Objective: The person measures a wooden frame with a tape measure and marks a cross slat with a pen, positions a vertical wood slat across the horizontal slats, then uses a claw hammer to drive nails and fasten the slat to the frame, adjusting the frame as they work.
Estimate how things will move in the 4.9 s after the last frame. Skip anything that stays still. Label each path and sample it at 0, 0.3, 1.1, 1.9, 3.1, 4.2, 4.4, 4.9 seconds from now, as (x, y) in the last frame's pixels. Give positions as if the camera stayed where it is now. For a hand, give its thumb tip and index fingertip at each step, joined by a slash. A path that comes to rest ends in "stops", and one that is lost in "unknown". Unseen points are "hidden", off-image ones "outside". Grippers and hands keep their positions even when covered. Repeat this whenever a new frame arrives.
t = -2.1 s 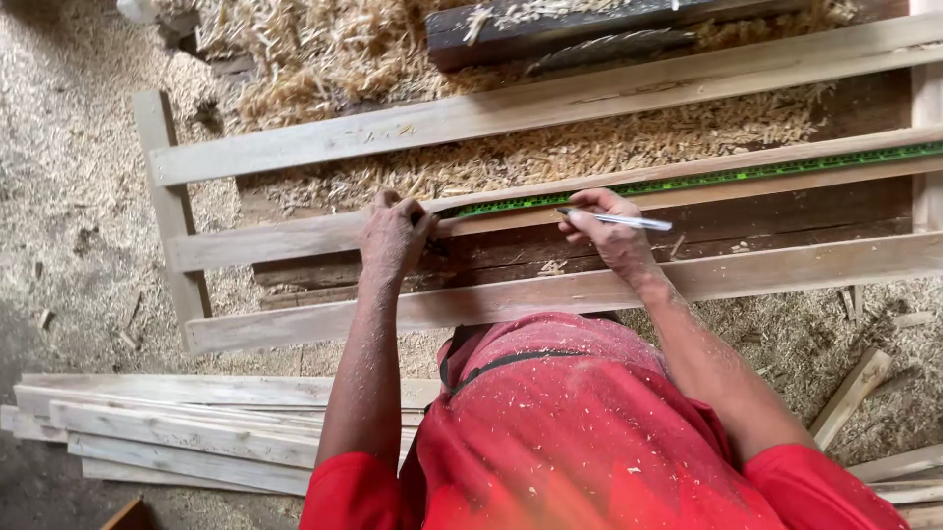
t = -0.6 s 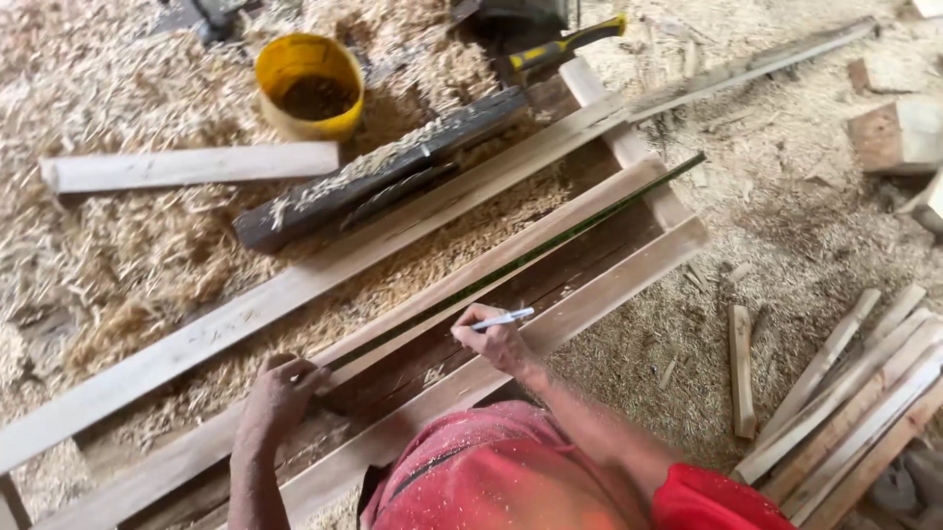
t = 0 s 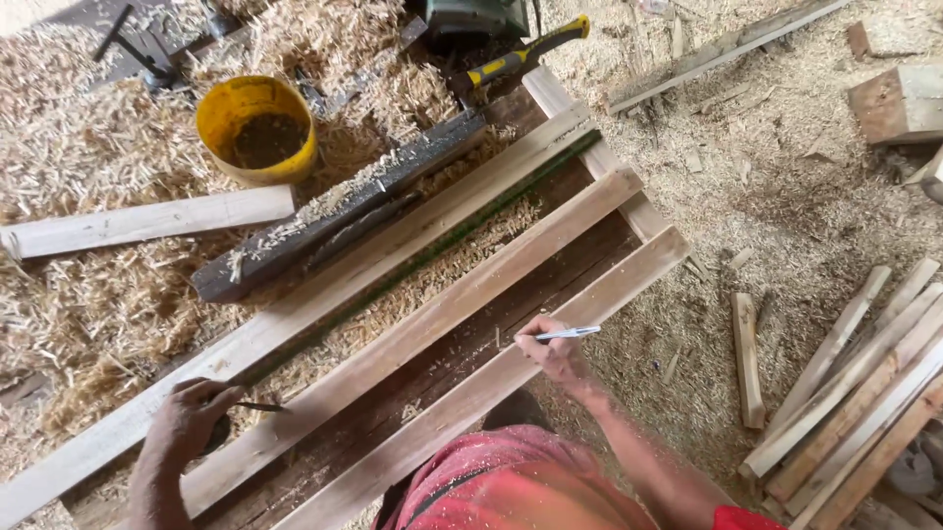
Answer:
tape measure with green blade: (224, 406) (242, 394) (250, 375) (249, 380) outside (329, 493) stops
white and blue pen: (560, 334) (551, 347) (427, 323) (364, 303) (569, 314) (466, 425) stops
left hand: (238, 390)/(233, 392) (256, 370)/(248, 372) (245, 371)/(233, 379) (245, 372)/(235, 378) (312, 522)/(303, 527) (333, 490)/(321, 491) stops
right hand: (521, 336)/(521, 343) (507, 346)/(509, 351) (384, 335)/(388, 335) (329, 313)/(334, 311) (537, 335)/(546, 355) (424, 431)/(426, 423) stops

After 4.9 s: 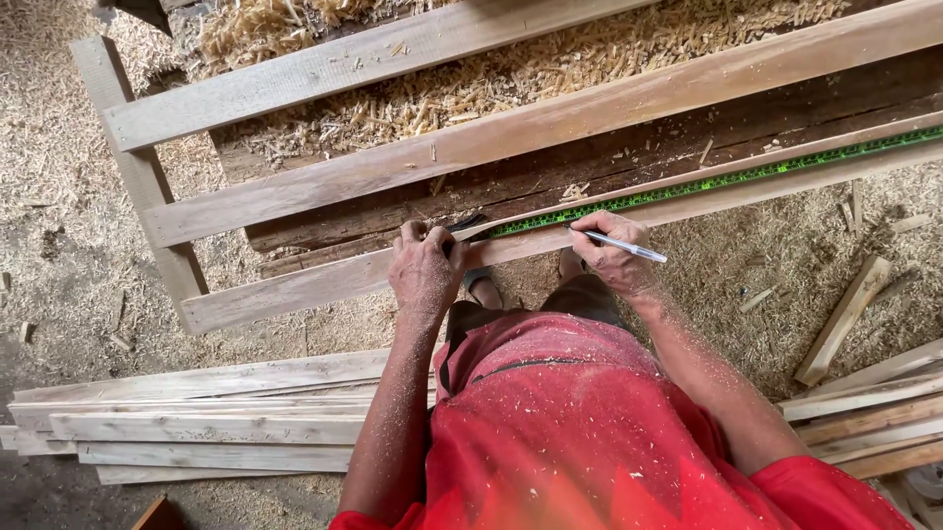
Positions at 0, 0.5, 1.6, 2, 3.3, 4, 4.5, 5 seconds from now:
wooden frame with three long slats: (519, 128) (519, 128) (519, 128) (519, 128) (519, 128) (519, 128) (569, 131) (530, 164)
tape measure with green blade: (457, 244) (458, 246) hidden hidden outside stops
white and blue pen: (619, 244) (623, 242) (693, 188) (927, 110) (894, 235) (782, 327) (739, 420) hidden
short wooden slat: outside outside outside outside outside (745, 328) (703, 315) (674, 346)
left hand: (465, 244)/(448, 242) (464, 245)/(450, 242) (680, 197)/(646, 162) outside outside (659, 407)/(688, 331) (533, 213)/(507, 113) (501, 205)/(482, 148)
right hand: (575, 231)/(577, 225) (580, 231)/(580, 233) (695, 213)/(675, 213) (939, 127)/(924, 124) (855, 247)/(856, 242) (785, 283)/(779, 262) (687, 421)/(717, 393) unknown

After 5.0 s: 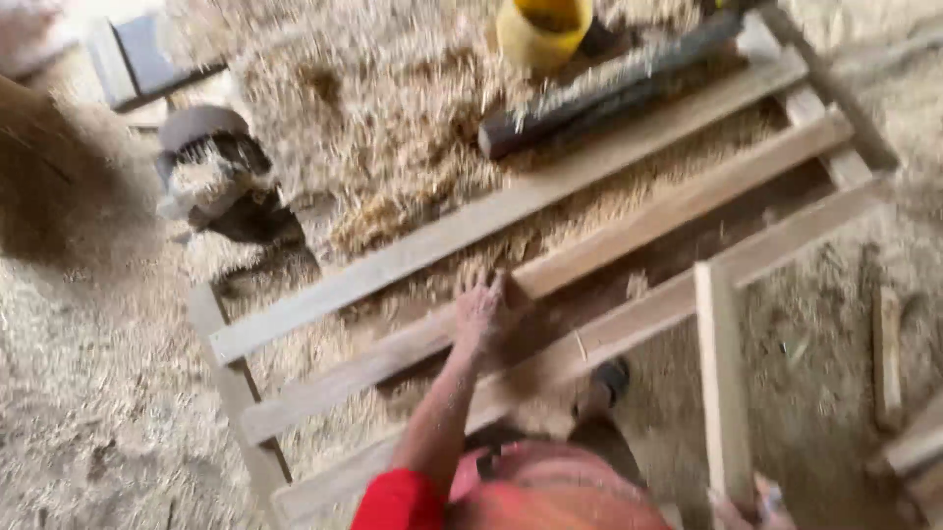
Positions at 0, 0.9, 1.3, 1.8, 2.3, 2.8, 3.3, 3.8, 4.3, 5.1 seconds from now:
wooden frame with three long slats: (545, 274) (537, 251) (529, 272) (534, 277) (533, 271) (546, 287) (538, 305) (513, 323) (553, 312) (569, 326)
white and blue pen: hidden hidden (742, 525) (654, 385) (661, 382) (653, 373) (788, 282) (576, 193) (524, 212) (520, 211)
short wooden slat: (729, 399) (702, 471) (682, 457) (584, 318) (588, 290) (558, 259) (547, 278) (504, 286) (509, 268) (509, 261)
left hand: (533, 311)/(506, 270) (473, 435)/(429, 387) (390, 462)/(380, 460) (407, 487)/(389, 454) (406, 473)/(391, 445) (402, 475)/(391, 461) (468, 391)/(439, 366) (548, 320)/(499, 332) (523, 260)/(483, 269) (525, 259)/(495, 268)

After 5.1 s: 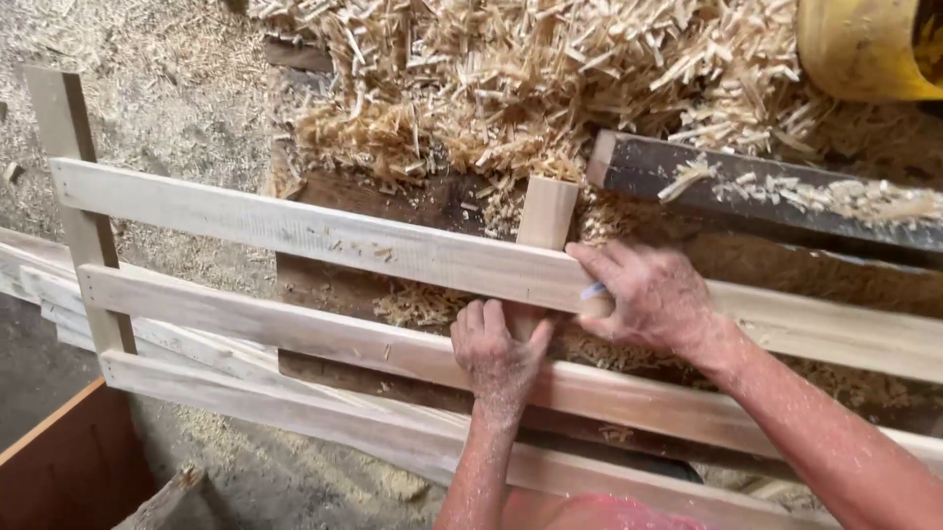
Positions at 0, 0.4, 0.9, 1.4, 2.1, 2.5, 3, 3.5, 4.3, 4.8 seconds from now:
wooden frame with three long slats: (533, 380) (533, 366) (536, 374) (536, 382) (530, 382) (529, 388) (525, 385) (516, 393) (483, 346) (505, 342)
white and blue pen: (594, 291) (601, 290) (601, 304) (597, 303) (588, 299) (594, 301) (593, 296) (589, 302) (583, 259) (598, 255)
short wooden slat: (528, 317) (530, 311) (531, 323) (532, 323) (523, 329) (527, 334) (530, 334) (522, 344) (494, 325) (502, 332)
left hand: (547, 329)/(503, 314) (546, 339)/(501, 310) (551, 342)/(505, 311) (548, 337)/(504, 316) (542, 337)/(511, 325) (542, 343)/(509, 326) (551, 344)/(513, 327) (508, 384)/(472, 353) (430, 461)/(439, 435) (429, 462)/(447, 445)
right hand: (584, 318)/(576, 247) (604, 307)/(583, 245) (601, 315)/(583, 253) (598, 312)/(581, 255) (597, 319)/(570, 263) (601, 330)/(573, 266) (598, 322)/(574, 265) (587, 325)/(574, 269) (570, 303)/(574, 256) (577, 297)/(581, 242)

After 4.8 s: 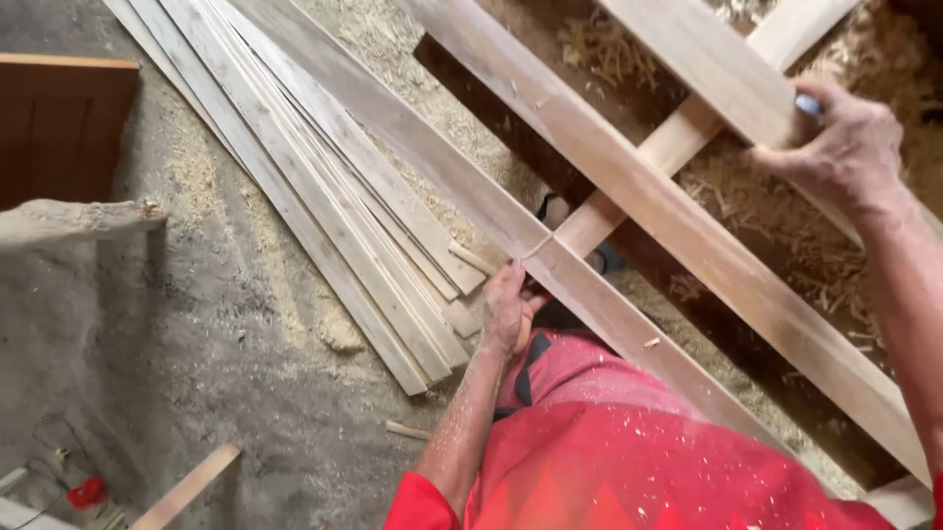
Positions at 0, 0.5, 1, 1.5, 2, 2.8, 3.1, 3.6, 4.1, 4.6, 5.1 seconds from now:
wooden frame with three long slats: (634, 180) (632, 167) (655, 150) (674, 169) (695, 152) (696, 145) (694, 146) (701, 145) (665, 166) stops
white and blue pen: (807, 105) (805, 85) (773, 92) (746, 112) (763, 126) (770, 120) (766, 120) (769, 121) (745, 123) (743, 107) (744, 110)
short wooden slat: (660, 153) (657, 140) (646, 145) (679, 137) (674, 147) (677, 141) (680, 138) (683, 138) (672, 145) (674, 135) (675, 138)
left hand: (514, 253)/(532, 250) (524, 266)/(536, 260) (543, 270)/(537, 255) (692, 162)/(665, 105) (685, 165)/(664, 128) (687, 161)/(666, 120) (689, 158)/(667, 117) (685, 161)/(664, 116) (645, 94)/(710, 28) (654, 101)/(702, 53) (653, 100)/(703, 55)
right hand: (752, 146)/(794, 90) (742, 135)/(789, 74) (724, 131)/(760, 63) (717, 146)/(753, 98) (743, 140)/(774, 85) (743, 136)/(773, 83) (739, 136)/(772, 85) (741, 132)/(777, 79) (710, 158)/(755, 104) (717, 141)/(750, 90) (719, 141)/(754, 91)

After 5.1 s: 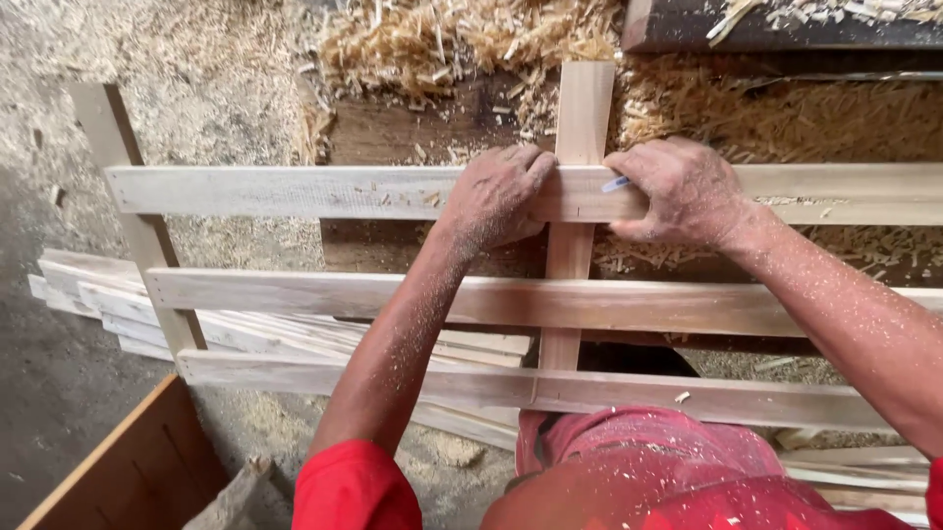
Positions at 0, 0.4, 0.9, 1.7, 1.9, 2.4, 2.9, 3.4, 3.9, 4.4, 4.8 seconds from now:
wooden frame with three long slats: (564, 303) (566, 306) (564, 307) (561, 319) (556, 327) (561, 318) (560, 299) (587, 303) stops
white and blue pen: (616, 184) (616, 185) (615, 188) (612, 202) (609, 209) (617, 203) (641, 168) outside outside outside outside
left hand: (532, 223)/(543, 167) (540, 226)/(549, 164) (538, 221)/(550, 164) (537, 235)/(547, 170) (534, 244)/(541, 174) (538, 244)/(546, 171) (537, 220)/(552, 164) (593, 254)/(566, 207) (556, 313)/(531, 295) (516, 278)/(499, 258) (723, 62)/(797, 3)
right hand: (612, 224)/(612, 163) (608, 230)/(617, 168) (607, 231)/(614, 169) (603, 241)/(614, 176) (604, 240)/(608, 173) (612, 238)/(616, 170) (628, 174)/(637, 155) outside outside outside (891, 14)/(892, 35)

